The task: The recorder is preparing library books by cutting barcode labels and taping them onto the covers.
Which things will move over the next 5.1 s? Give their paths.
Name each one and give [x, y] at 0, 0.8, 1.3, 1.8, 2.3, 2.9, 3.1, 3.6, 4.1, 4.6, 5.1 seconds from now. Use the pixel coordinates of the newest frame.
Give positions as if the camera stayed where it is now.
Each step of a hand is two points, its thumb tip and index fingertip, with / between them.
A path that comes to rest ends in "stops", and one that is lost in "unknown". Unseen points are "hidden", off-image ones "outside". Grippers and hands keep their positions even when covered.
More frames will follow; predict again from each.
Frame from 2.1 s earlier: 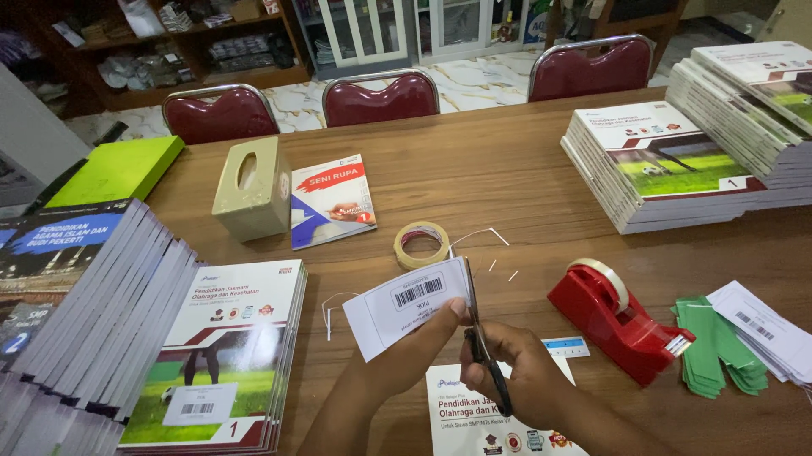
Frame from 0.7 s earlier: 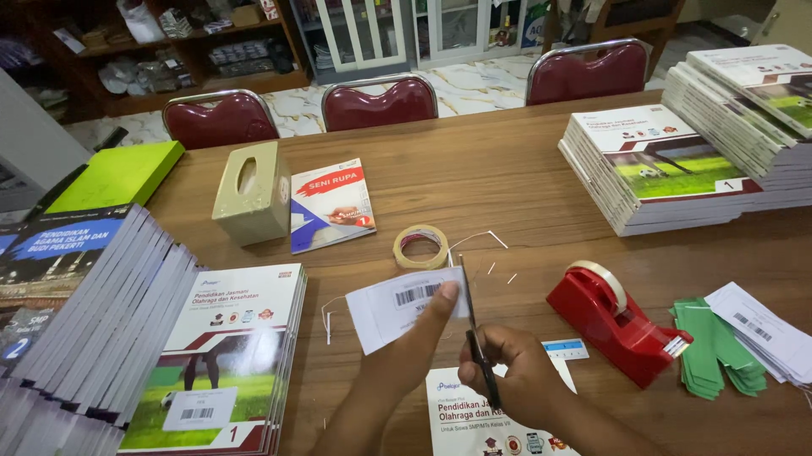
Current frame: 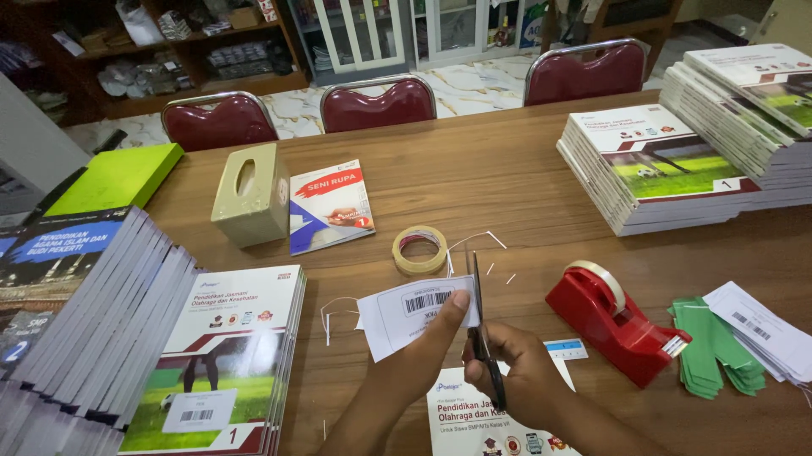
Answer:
white barcode label: [416, 313] [415, 310] [395, 279] [399, 286] [403, 288] [398, 284] [396, 280] [409, 247] [418, 249] stops
left hand: [456, 302]/[459, 310] [454, 300]/[457, 310] [448, 294]/[447, 288] [451, 295]/[450, 290] [456, 297]/[453, 296] [451, 300]/[445, 289] [449, 300]/[439, 291] [445, 295]/[436, 274] [447, 299]/[442, 284] stops

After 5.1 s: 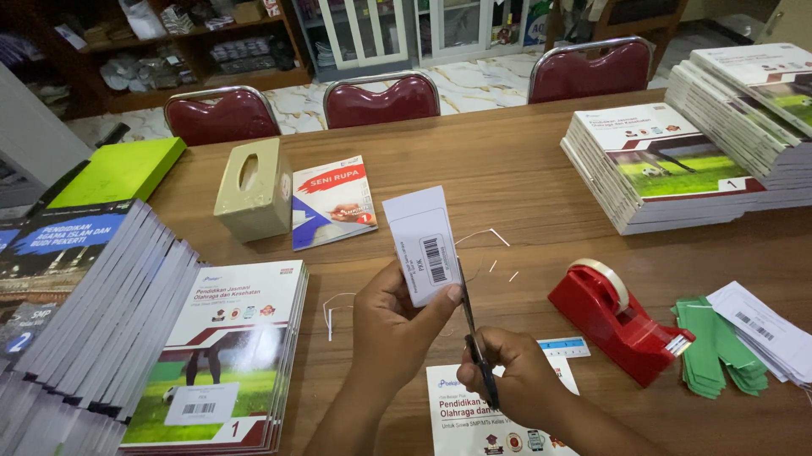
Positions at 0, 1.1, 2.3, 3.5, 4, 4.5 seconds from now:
white barcode label: [424, 246] [433, 266] [443, 274] [452, 314] stops
left hand: [451, 296]/[443, 279] [451, 292]/[452, 291] [461, 298]/[463, 304] [459, 304]/[456, 308] stops
right hand: [456, 368]/[471, 374] [457, 371]/[471, 372] [458, 368]/[475, 372] [459, 384]/[451, 354] [459, 381]/[458, 361] [460, 385]/[462, 369]

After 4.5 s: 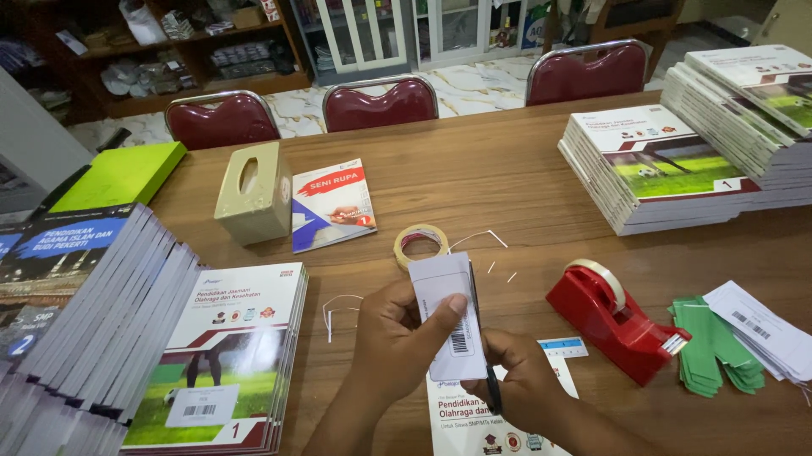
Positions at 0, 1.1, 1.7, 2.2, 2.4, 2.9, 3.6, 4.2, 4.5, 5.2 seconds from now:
white barcode label: [449, 317] [456, 329] [456, 329] [447, 327] [444, 327] [441, 280] [456, 269] [438, 274] [441, 279] [448, 283]
left hand: [455, 307]/[456, 311] [471, 318]/[469, 315] [471, 316]/[470, 312] [462, 314]/[461, 308] [461, 315]/[457, 317] [448, 325]/[427, 260] [461, 340]/[374, 224] [450, 290]/[453, 281] [459, 294]/[459, 291] [461, 297]/[454, 296]
right hand: [461, 387]/[462, 371] [463, 375]/[463, 364] [467, 367]/[460, 359] [467, 368]/[480, 368] [472, 376]/[482, 369] [475, 359]/[482, 362] [464, 375]/[471, 381] [456, 375]/[466, 375] [463, 367]/[470, 372] [478, 363]/[464, 361]

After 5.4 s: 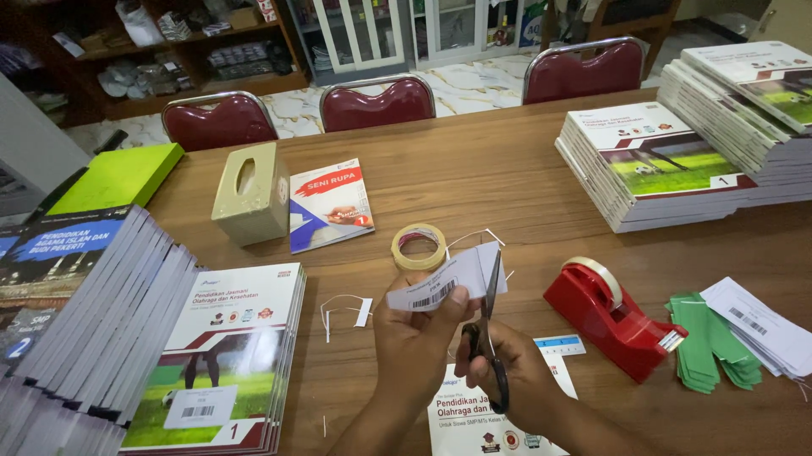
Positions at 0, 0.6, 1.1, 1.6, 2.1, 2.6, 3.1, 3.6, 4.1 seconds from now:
black-handled scissors: [485, 323] [480, 326] [474, 328] [472, 327] [463, 330] [468, 331] [470, 328] [499, 304] [480, 299]
white barcode label: [444, 281] [433, 282] [423, 291] [420, 291] [404, 296] [404, 298] [404, 297] [429, 297] [496, 400]
left hand: [458, 294]/[455, 285] [450, 293]/[453, 286] [453, 292]/[451, 293] [450, 292]/[450, 300] [445, 290]/[445, 291] [448, 295]/[449, 295] [449, 297]/[450, 296] [461, 297]/[453, 302] [486, 421]/[484, 383]
right hand: [479, 358]/[464, 364] [468, 361]/[471, 370] [459, 369]/[465, 373] [454, 367]/[464, 369] [445, 370]/[463, 376] [454, 375]/[467, 378] [451, 371]/[465, 374] [487, 331]/[505, 289] [514, 322]/[508, 292]

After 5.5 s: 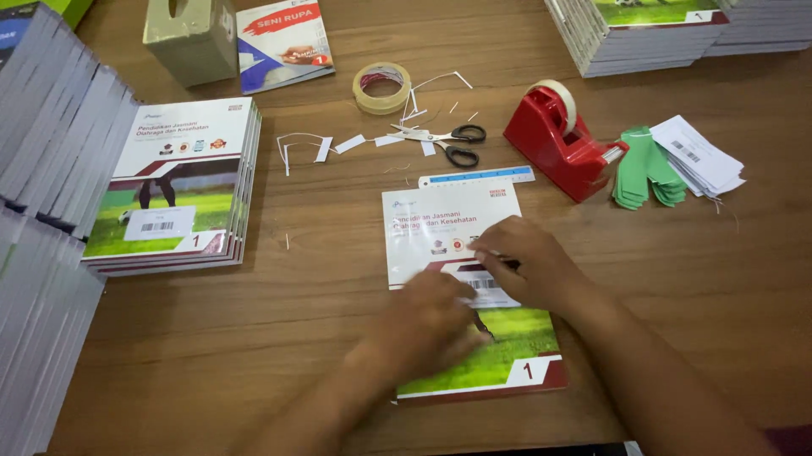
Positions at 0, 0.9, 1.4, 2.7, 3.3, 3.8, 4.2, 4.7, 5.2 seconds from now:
physical education textbook with soccer cover: [469, 281] [466, 295] [457, 237] [461, 235] [459, 233] [455, 242] stops
left hand: [482, 338]/[466, 321] [425, 331]/[456, 268] [463, 304]/[445, 219] [450, 283]/[444, 247] [451, 312]/[444, 272] unknown
right hand: [484, 261]/[474, 249] [498, 276]/[488, 253] [493, 292]/[485, 267] [495, 304]/[487, 260] [497, 294]/[488, 259] [558, 246]/[550, 220] [628, 182]/[622, 159] [628, 146]/[618, 115] [691, 201]/[685, 179]

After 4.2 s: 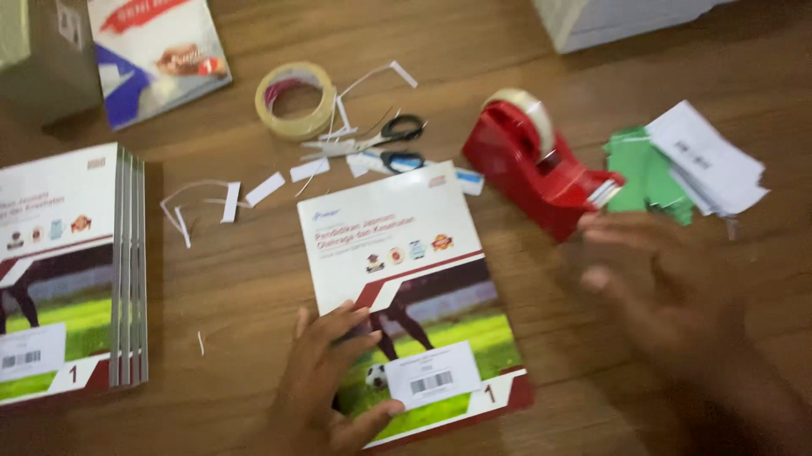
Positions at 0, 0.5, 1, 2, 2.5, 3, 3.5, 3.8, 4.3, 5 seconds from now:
strip of clear tape: hidden hidden [672, 236] [687, 250] [652, 260] [571, 317] [469, 389] [444, 380] [442, 367] [442, 362]
right hand: [633, 256]/[624, 218] [632, 201]/[617, 150] [714, 266]/[706, 231] [706, 281]/[680, 259] [663, 280]/[649, 266] [646, 317]/[638, 308] [511, 390]/[507, 390] [494, 372]/[484, 369] [494, 366]/[485, 363] [495, 360]/[485, 359]

